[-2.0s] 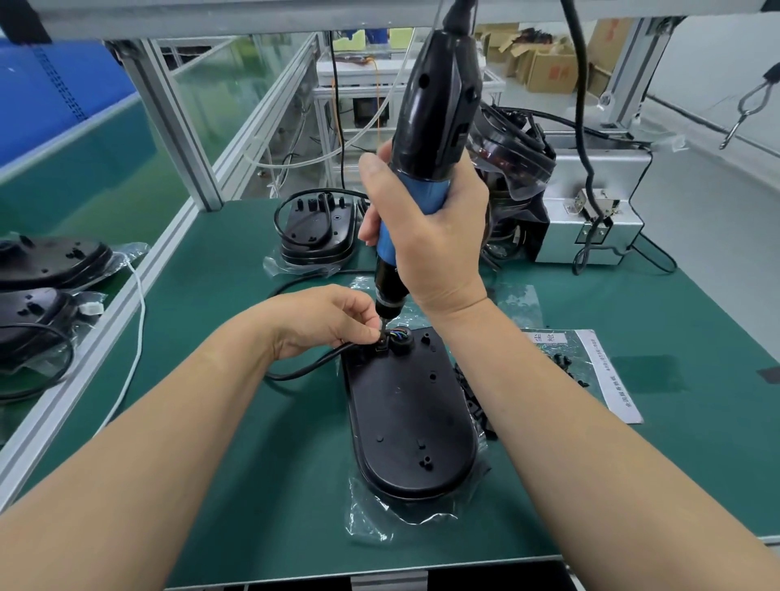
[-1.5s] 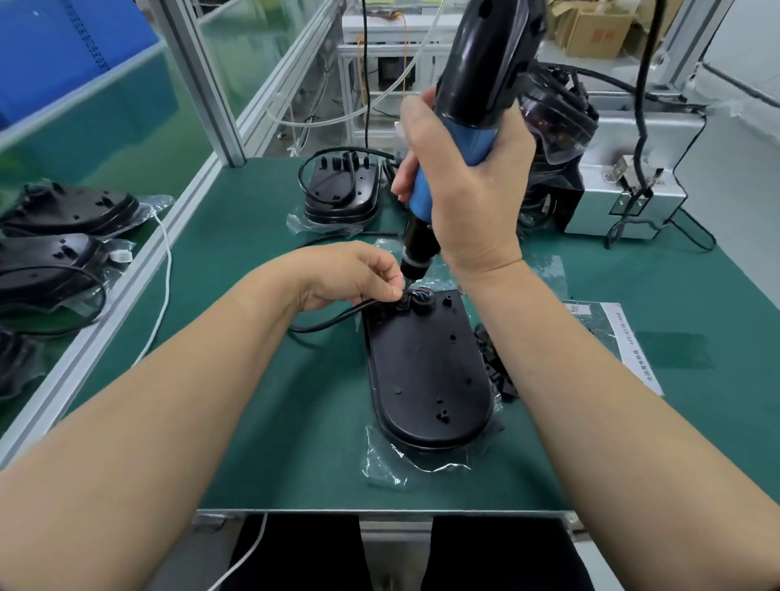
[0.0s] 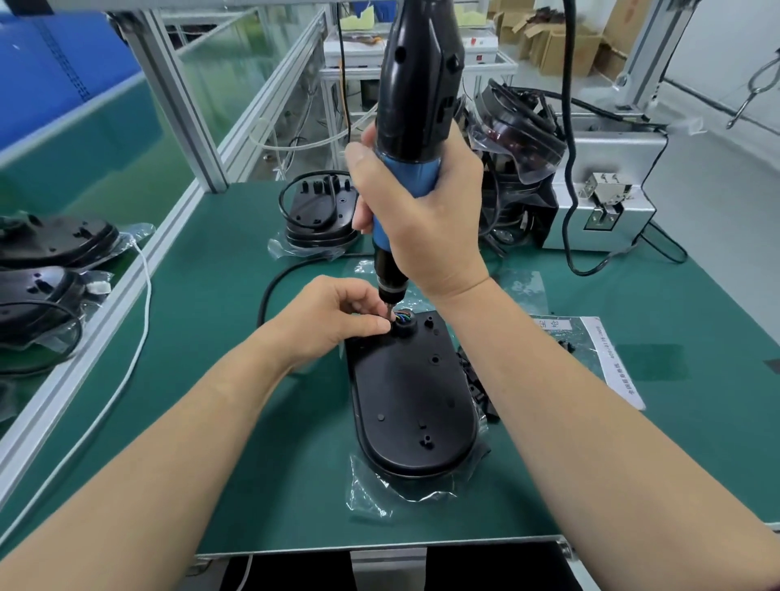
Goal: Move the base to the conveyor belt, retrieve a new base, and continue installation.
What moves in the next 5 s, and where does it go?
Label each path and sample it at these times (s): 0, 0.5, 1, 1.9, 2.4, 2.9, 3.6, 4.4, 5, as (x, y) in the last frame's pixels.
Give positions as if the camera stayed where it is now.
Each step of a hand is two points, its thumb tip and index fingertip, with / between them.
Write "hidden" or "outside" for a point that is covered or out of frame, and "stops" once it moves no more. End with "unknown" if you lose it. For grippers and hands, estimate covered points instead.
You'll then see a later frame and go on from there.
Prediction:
blue and black electric screwdriver: (411, 158) (413, 156) (427, 153) (413, 156) (412, 160) (398, 162) (416, 160) (401, 160) (403, 164)
left hand: (389, 327)/(387, 322) (386, 327)/(384, 319) (374, 324)/(387, 313) (377, 318)/(369, 326) (382, 320)/(379, 327) (379, 321)/(380, 321) (382, 322)/(384, 323) (380, 345)/(382, 329) (372, 339)/(370, 330)
right hand: (359, 151)/(375, 153) (358, 159)/(374, 158) (366, 152)/(377, 153) (364, 134)/(375, 135) (356, 141)/(373, 139) (345, 158)/(362, 156) (359, 139)/(376, 145) (344, 148)/(364, 151) (344, 154)/(362, 156)

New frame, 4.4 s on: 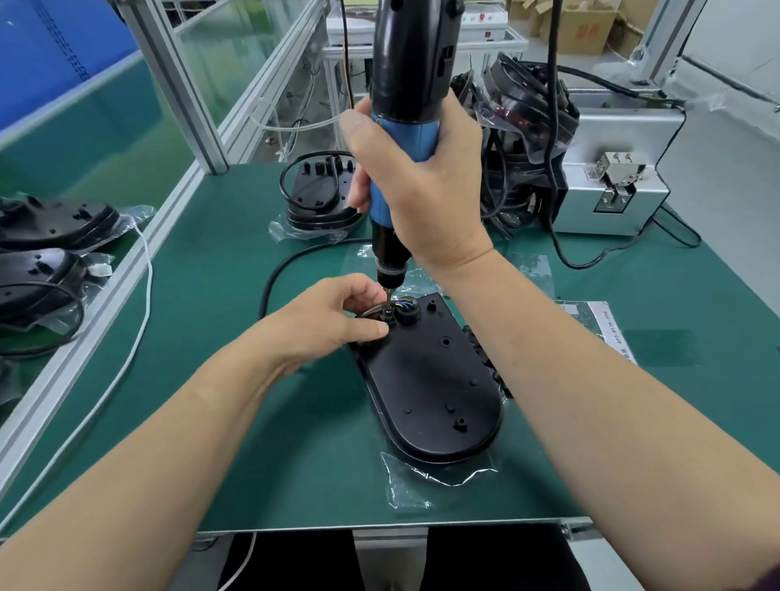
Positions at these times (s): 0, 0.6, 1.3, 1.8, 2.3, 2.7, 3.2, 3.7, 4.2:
blue and black electric screwdriver: (405, 132) (446, 141) (399, 127) (420, 124) hidden (536, 119) (647, 100) (662, 268) (707, 255)
black oval base with cable: (427, 378) (423, 378) (426, 379) (427, 382) (426, 384) (427, 388) (426, 386) (402, 393) (402, 398)
left hand: (383, 329)/(385, 313) (375, 324)/(372, 314) (385, 334)/(386, 320) (387, 333)/(401, 304) (388, 307)/(387, 315) (396, 319)/(390, 318) (380, 316)/(384, 311) (383, 329)/(375, 321) (376, 320)/(372, 323)
right hand: (345, 122)/(366, 125) (345, 128)/(364, 130) (333, 134)/(357, 141) (336, 145)/(354, 145) (389, 130)/(401, 138) (442, 103)/(455, 103) (553, 63)/(573, 79) (653, 212)/(649, 240) (553, 209)/(553, 209)

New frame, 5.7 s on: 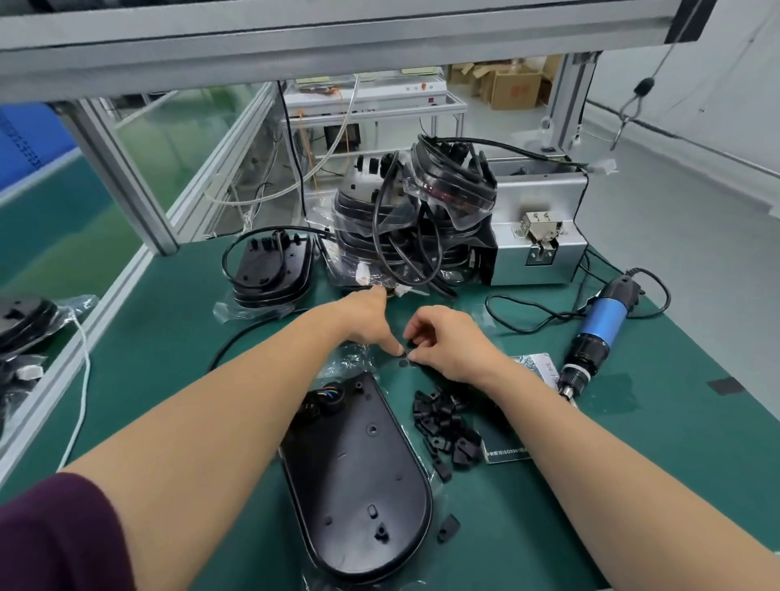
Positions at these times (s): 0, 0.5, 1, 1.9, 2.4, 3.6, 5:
black oval base with cable: (355, 475) (355, 475) (355, 475) (355, 475) (355, 475) (361, 457) (364, 463)
clear sheet of black round pads: (388, 353) (391, 350) (391, 341) (379, 347) (378, 347) (369, 361) (369, 361)
left hand: (404, 350)/(383, 306) (390, 359)/(396, 332) (385, 319)/(389, 301) (380, 320)/(383, 314) (382, 328)/(386, 314) (366, 416)/(360, 393) (361, 414)/(363, 389)
right hand: (414, 353)/(410, 336) (401, 358)/(402, 334) (399, 327)/(395, 300) (395, 324)/(399, 315) (394, 330)/(398, 328) (379, 416)/(383, 428) (372, 415)/(379, 423)

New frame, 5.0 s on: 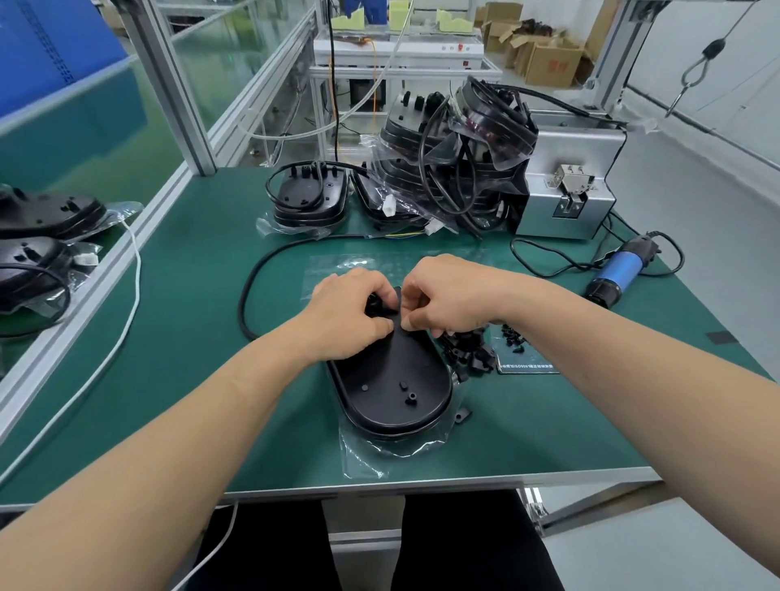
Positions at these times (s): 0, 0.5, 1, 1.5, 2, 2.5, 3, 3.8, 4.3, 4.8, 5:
black oval base with cable: (389, 366) (391, 366) (390, 365) (387, 366) (386, 365) (388, 365) (383, 366) (278, 328) (156, 148) (105, 145) (92, 164)
left hand: (394, 318)/(397, 298) (403, 325)/(398, 306) (401, 331)/(395, 308) (381, 326)/(398, 303) (382, 325)/(397, 306) (381, 325)/(395, 305) (327, 333)/(298, 315) (246, 283)/(195, 280) (106, 131)/(106, 123) (74, 131)/(44, 127) (49, 147)/(34, 142)
right hand: (403, 320)/(411, 324) (407, 317)/(412, 325) (416, 319)/(411, 327) (398, 313)/(415, 311) (400, 317)/(413, 315) (402, 324)/(417, 317) (405, 307)/(426, 317) (330, 243)/(326, 246) (216, 163)/(221, 208) (153, 193)/(167, 178) (212, 229)/(219, 214)

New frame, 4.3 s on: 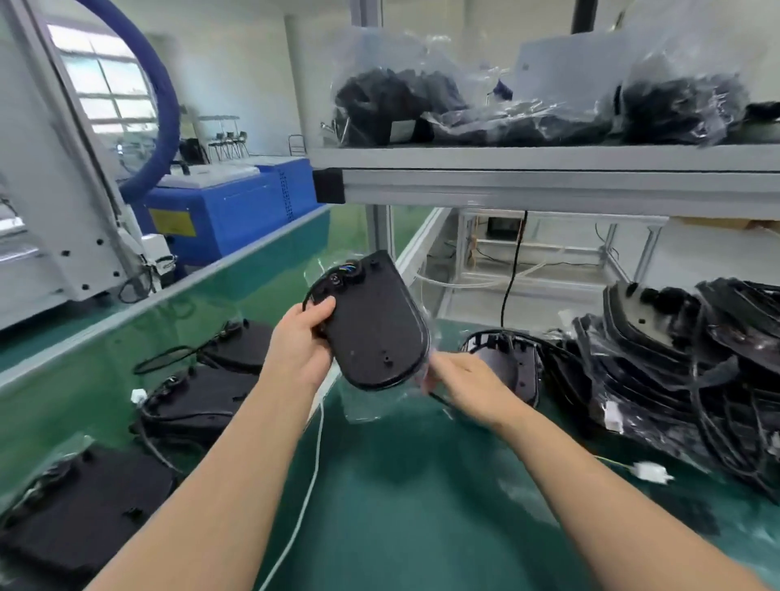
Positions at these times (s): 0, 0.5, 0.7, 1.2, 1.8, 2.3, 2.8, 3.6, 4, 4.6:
black oval base with cable: (372, 320) (320, 296) (302, 305) (303, 310) (293, 312) stops
black oval base with cable: (506, 363) (506, 363) (506, 363) (506, 363) (506, 363) (504, 399) (512, 524) outside outside outside
clear sheet of black round pads: (646, 512) (646, 512) (646, 512) (646, 512) (494, 450) (622, 539) outside stops
small black cable clamp: outside outside outside outside outside outside outside outside outside (563, 553)
left hand: (338, 305)/(337, 293) (301, 282)/(283, 280) (277, 288)/(269, 286) (270, 302)/(268, 297) (480, 356)/(438, 352) (506, 400)/(500, 406) (508, 562)/(486, 518) outside outside (536, 583)/(543, 553)
right hand: (425, 345)/(419, 391) (348, 346)/(359, 329) (387, 388)/(395, 370) (338, 328)/(340, 317) (392, 460)/(391, 418) (505, 514)/(503, 464) (580, 440)/(580, 375) outside outside (572, 571)/(561, 537)

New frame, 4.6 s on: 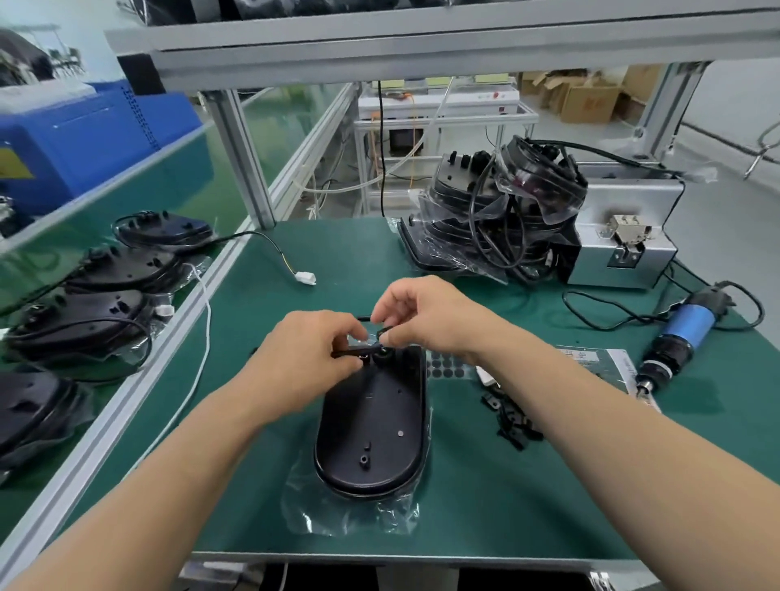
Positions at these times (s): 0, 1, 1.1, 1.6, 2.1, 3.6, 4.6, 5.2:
black oval base with cable: (373, 417) (370, 417) (370, 418) (372, 419) (371, 419) (376, 412) (376, 407) (377, 400)
small black cable clamp: (380, 335) (368, 337) (366, 336) (373, 341) (363, 350) (376, 350) hidden hidden
left hand: (364, 358)/(369, 340) (357, 339)/(358, 346) (357, 356)/(358, 351) (351, 353)/(359, 351) (350, 348)/(354, 352) (367, 346)/(370, 342) (363, 343)/(374, 339) (364, 341)/(366, 334)
right hand: (387, 344)/(376, 325) (379, 330)/(371, 328) (380, 330)/(371, 331) (380, 328)/(375, 329) (371, 349)/(361, 338) (558, 389)/(564, 389) (372, 339)/(372, 332) (375, 337)/(372, 326)

